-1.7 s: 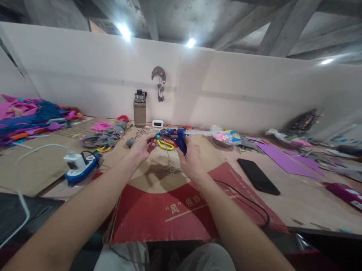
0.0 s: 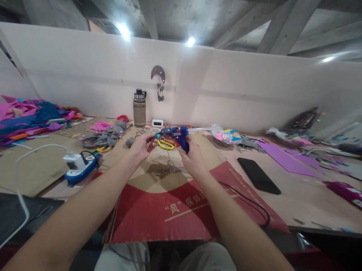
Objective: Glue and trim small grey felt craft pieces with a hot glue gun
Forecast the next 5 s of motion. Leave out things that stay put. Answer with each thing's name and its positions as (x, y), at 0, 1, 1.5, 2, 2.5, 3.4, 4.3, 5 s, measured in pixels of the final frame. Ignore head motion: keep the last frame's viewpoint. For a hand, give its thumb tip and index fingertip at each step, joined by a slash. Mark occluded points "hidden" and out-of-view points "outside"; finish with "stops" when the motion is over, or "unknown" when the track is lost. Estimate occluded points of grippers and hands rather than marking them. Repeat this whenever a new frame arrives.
blue hot glue gun: (181, 135) (179, 136) (191, 134) (192, 134) (193, 147) (199, 152) stops
small teal craft ball: (158, 135) (157, 135) (158, 136) (158, 136) (162, 136) (172, 146) (170, 145) (172, 147)
grey yarn strand: (169, 167) (168, 167) (171, 168) (171, 168) (170, 169) (176, 169) stops
left hand: (155, 134)/(155, 134) (155, 133)/(154, 134) (154, 134)/(154, 134) (156, 134)/(154, 133) (161, 134)/(159, 135) (171, 146)/(171, 146) (170, 143)/(169, 145) (173, 147)/(171, 146)
right hand: (179, 147)/(179, 135) (179, 148)/(178, 136) (186, 143)/(189, 134) (188, 144)/(191, 136) (194, 150)/(194, 150) (175, 144)/(173, 145) (173, 147)/(173, 145) (176, 147)/(173, 146)

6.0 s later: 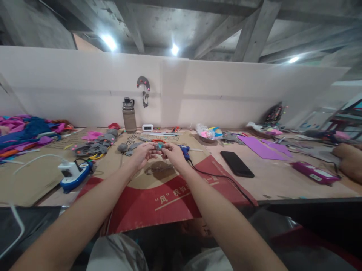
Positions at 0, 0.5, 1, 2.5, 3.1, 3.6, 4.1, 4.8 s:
blue hot glue gun: (185, 151) (185, 151) (185, 151) (185, 151) (185, 151) (180, 150) (174, 137) (167, 138)
small teal craft ball: (159, 146) (158, 149) (161, 151) (159, 149) (157, 145) (151, 141) (146, 140) (144, 140)
left hand: (155, 147)/(158, 144) (155, 144)/(157, 147) (158, 148)/(159, 151) (159, 149)/(157, 149) (158, 147)/(155, 146) (153, 143)/(149, 143) (149, 141)/(144, 142) (147, 141)/(142, 141)
right hand: (162, 149)/(163, 149) (163, 152)/(161, 151) (166, 149)/(162, 149) (163, 148)/(162, 153) (161, 150)/(160, 155) (182, 154)/(184, 154) (173, 147)/(173, 141) (166, 145)/(166, 140)

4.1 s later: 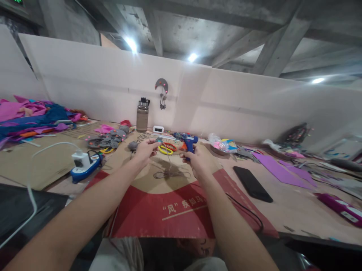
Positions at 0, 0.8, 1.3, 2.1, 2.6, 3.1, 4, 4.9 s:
blue hot glue gun: (189, 142) (183, 142) (181, 142) (180, 143) (176, 144) (191, 154) (197, 159) (197, 159)
small teal craft ball: (159, 141) (157, 141) (157, 140) (156, 140) (156, 139) (159, 140) (168, 145) (170, 149)
left hand: (162, 143)/(157, 142) (160, 142)/(154, 141) (160, 142)/(154, 142) (160, 142)/(154, 141) (159, 141)/(154, 141) (162, 142)/(157, 141) (170, 148)/(167, 143) (174, 152)/(174, 151)
right hand: (186, 153)/(186, 146) (180, 149)/(180, 144) (177, 151)/(178, 142) (177, 152)/(178, 142) (176, 153)/(177, 144) (194, 154)/(196, 152) (174, 144)/(171, 150) (175, 145)/(172, 150)

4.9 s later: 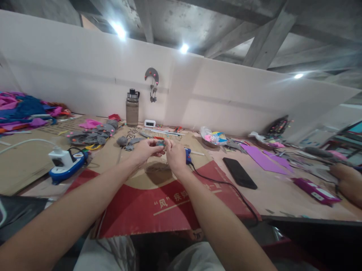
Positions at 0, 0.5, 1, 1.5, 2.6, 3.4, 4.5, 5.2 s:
grey yarn strand: (160, 166) (159, 167) (160, 166) (161, 166) (161, 167) (164, 165) (168, 164) (165, 166)
right hand: (166, 139)/(163, 144) (164, 146)/(167, 143) (169, 143)/(166, 147) (168, 141)/(165, 150) (165, 144)/(165, 144) (168, 145)/(168, 145) (169, 141)/(167, 143) (166, 147)/(165, 149)

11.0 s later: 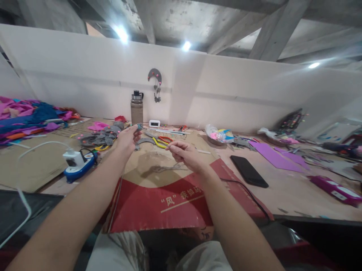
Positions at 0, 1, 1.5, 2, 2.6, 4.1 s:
blue hot glue gun: hidden (186, 148) (193, 129) (183, 133) (181, 135) (174, 139)
small teal craft ball: (140, 126) (153, 135) (154, 136) (153, 136) (151, 133) (154, 133)
grey yarn strand: (171, 166) (164, 173) (164, 173) (166, 174) stops
left hand: (138, 126)/(138, 126) (153, 132)/(152, 134) (153, 134)/(152, 135) (153, 133)/(151, 135) (150, 130)/(150, 131) (154, 132)/(154, 133)
right hand: (171, 146)/(167, 150) (188, 154)/(187, 154) (188, 140)/(187, 138) (177, 143)/(174, 140) (174, 144)/(173, 140) (170, 148)/(169, 144)

